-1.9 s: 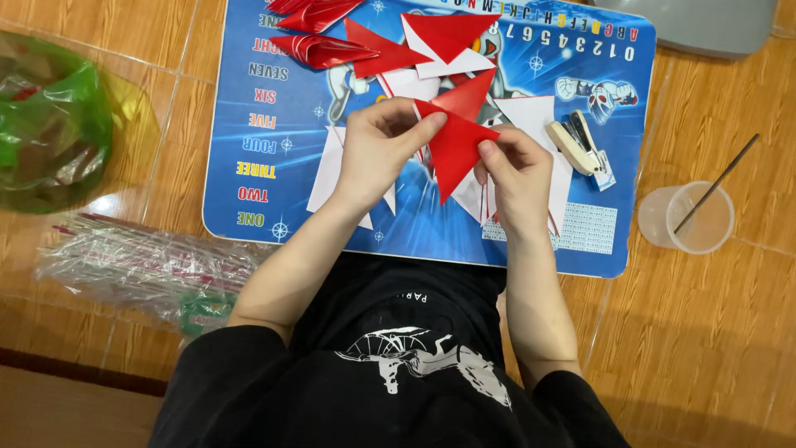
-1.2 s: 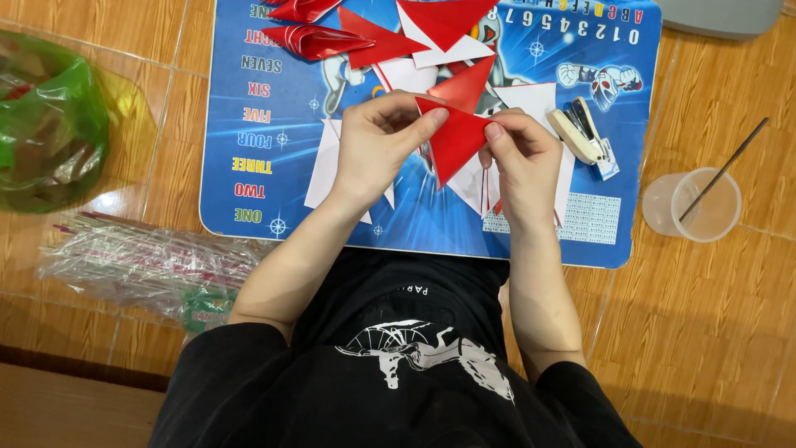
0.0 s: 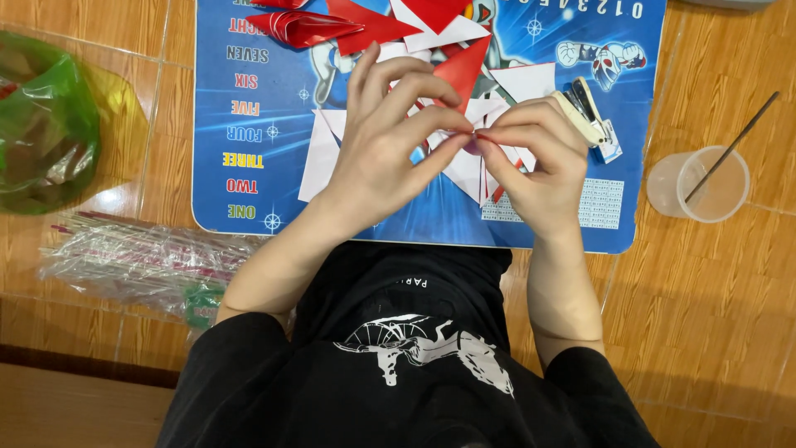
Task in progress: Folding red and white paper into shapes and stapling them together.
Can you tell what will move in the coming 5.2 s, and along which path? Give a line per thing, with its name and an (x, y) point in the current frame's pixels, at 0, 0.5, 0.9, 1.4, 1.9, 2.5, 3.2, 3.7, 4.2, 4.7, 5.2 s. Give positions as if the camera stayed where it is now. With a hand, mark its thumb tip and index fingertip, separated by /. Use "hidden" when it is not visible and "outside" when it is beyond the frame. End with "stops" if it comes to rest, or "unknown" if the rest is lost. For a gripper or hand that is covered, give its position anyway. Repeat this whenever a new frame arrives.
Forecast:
red folded paper: (475, 134) (442, 144) (439, 148) (444, 165) (424, 176) (420, 205) (431, 209) (437, 208) stops
left hand: (467, 146)/(462, 126) (418, 132)/(406, 121) (410, 128)/(401, 121) (439, 162)/(438, 148) (425, 231)/(437, 211) (438, 250)/(439, 222) (434, 223)/(433, 215) (431, 205)/(430, 197) (427, 205)/(426, 196) (428, 200)/(426, 192) (429, 199)/(427, 191)
right hand: (479, 141)/(487, 133) (486, 162)/(491, 147) (518, 159)/(527, 155) (509, 160)/(515, 154) (481, 215)/(475, 204) (451, 245)/(447, 221) (457, 229)/(454, 215) (461, 222)/(454, 205) (461, 212)/(463, 203) (469, 216)/(460, 201) (467, 226)/(468, 205)

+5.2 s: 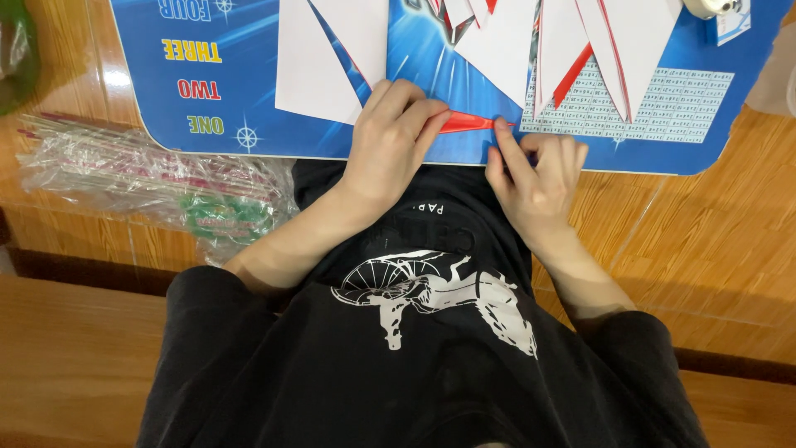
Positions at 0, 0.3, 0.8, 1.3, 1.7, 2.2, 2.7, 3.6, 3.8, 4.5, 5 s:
red folded paper: (458, 122) (458, 121) (459, 122) (422, 115) (423, 118) (416, 118) (439, 126) (486, 22) (496, 23) (557, 44) (517, 60)
left hand: (444, 116)/(442, 105) (444, 116)/(441, 105) (441, 127)/(447, 106) (431, 167)/(448, 115) (399, 179)/(424, 133) (454, 182)/(469, 135) (419, 149)/(424, 95) (473, 58)/(479, 32) (472, 55)/(476, 29) (508, 89)/(541, 30) (480, 70)/(496, 35)
right hand: (492, 149)/(497, 123) (505, 145)/(504, 121) (513, 149)/(513, 123) (471, 169)/(482, 125) (477, 175)/(480, 135) (483, 175)/(485, 137) (463, 148)/(476, 105) (475, 110)/(493, 68) (476, 81)/(528, 36) (537, 45)/(540, 28) (488, 65)/(545, 13)

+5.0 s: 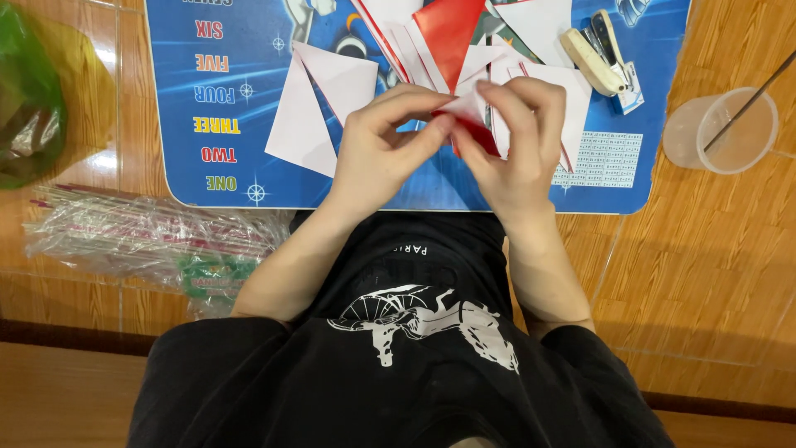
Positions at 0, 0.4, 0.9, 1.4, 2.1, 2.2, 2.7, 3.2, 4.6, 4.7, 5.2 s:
red folded paper: (473, 118) (482, 116) (481, 119) (485, 154) (489, 154) (488, 151) (497, 103) (490, 115) (487, 115) (489, 118) (478, 97)
left hand: (446, 126)/(456, 101) (436, 114)/(442, 95) (448, 139)/(453, 115) (458, 167)/(466, 150) (466, 178)/(466, 157) (464, 174)/(468, 152) (478, 111)/(478, 91) (475, 118)/(479, 101) (483, 105)/(486, 92) (484, 105)/(487, 92) (460, 94)/(463, 78)
right hand: (453, 122)/(488, 86) (445, 135)/(464, 120) (467, 134)/(472, 136) (488, 145)/(486, 152) (503, 145)/(484, 160) (508, 135)/(478, 153) (491, 120)/(486, 105) (480, 130)/(484, 119) (513, 110)/(494, 99) (507, 107)/(494, 109) (567, 76)/(570, 66)

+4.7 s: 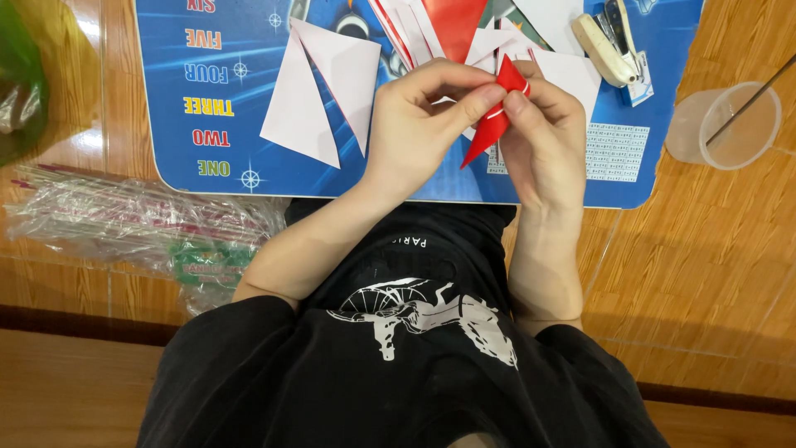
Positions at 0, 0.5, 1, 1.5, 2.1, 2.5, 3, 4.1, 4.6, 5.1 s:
red folded paper: (496, 109) (486, 88) (471, 72) (484, 72) (505, 89) (509, 91) (511, 107) (481, 47) (510, 80) (458, 74)
cream stapler: (607, 44) (607, 44) (674, 11) (505, 119) (510, 132) (513, 133) (518, 140) (581, 24) (572, 21) (572, 21)
left hand: (493, 96)/(496, 83) (467, 84)/(471, 67) (440, 61)/(449, 44) (458, 76)/(458, 58) (478, 103)/(475, 84) (478, 104)/(478, 88) (488, 159)/(485, 101) (404, 52)/(435, 23) (480, 102)/(482, 70) (467, 96)/(474, 75)
right hand: (515, 99)/(501, 101) (576, 70)/(579, 59) (638, 42)/(667, 15) (501, 138)/(512, 90) (494, 155)/(514, 99) (497, 153)/(517, 92) (502, 151)/(525, 109) (547, 45)/outside (493, 87)/(503, 77) (458, 112)/(478, 64)

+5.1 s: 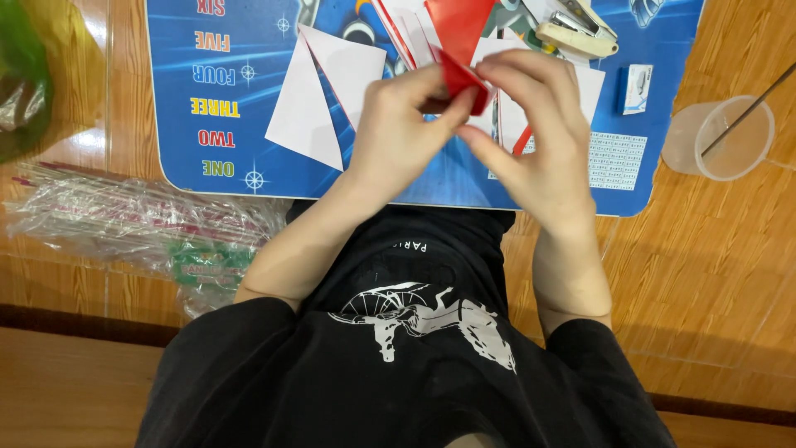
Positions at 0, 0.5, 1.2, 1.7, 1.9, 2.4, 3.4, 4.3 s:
red folded paper: (463, 81) (456, 108) (453, 120) (451, 105) (445, 102) (439, 97) (487, 84) (449, 100)
left hand: (471, 102)/(478, 82) (467, 128)/(478, 111) (463, 141)/(481, 119) (474, 125)/(486, 107) (475, 114)/(481, 100) (466, 98)/(469, 93) (434, 126)/(431, 96) (462, 152)/(455, 138)
right hand: (463, 118)/(484, 71) (507, 132)/(526, 110) (503, 148)/(519, 132) (501, 136)/(509, 122) (508, 130)/(510, 116) (506, 117)/(500, 111) (530, 116)/(518, 95) (480, 148)/(493, 98)

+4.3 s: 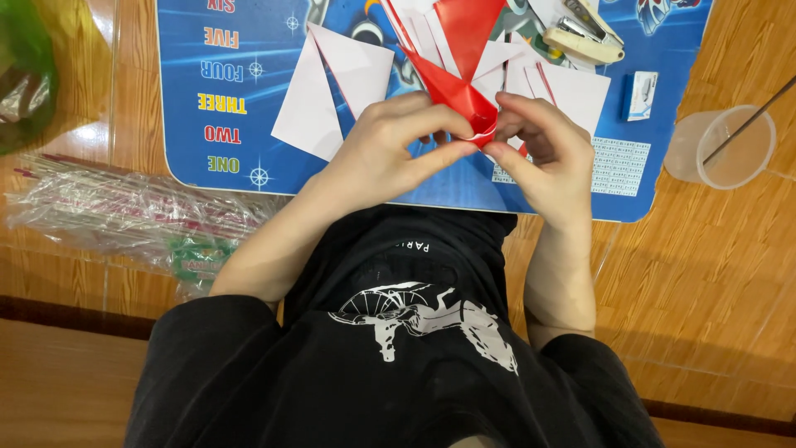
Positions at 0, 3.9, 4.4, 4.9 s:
red folded paper: (458, 100) outside hidden hidden
right hand: (486, 149)/(501, 99) outside (428, 28)/outside (410, 141)/(409, 98)

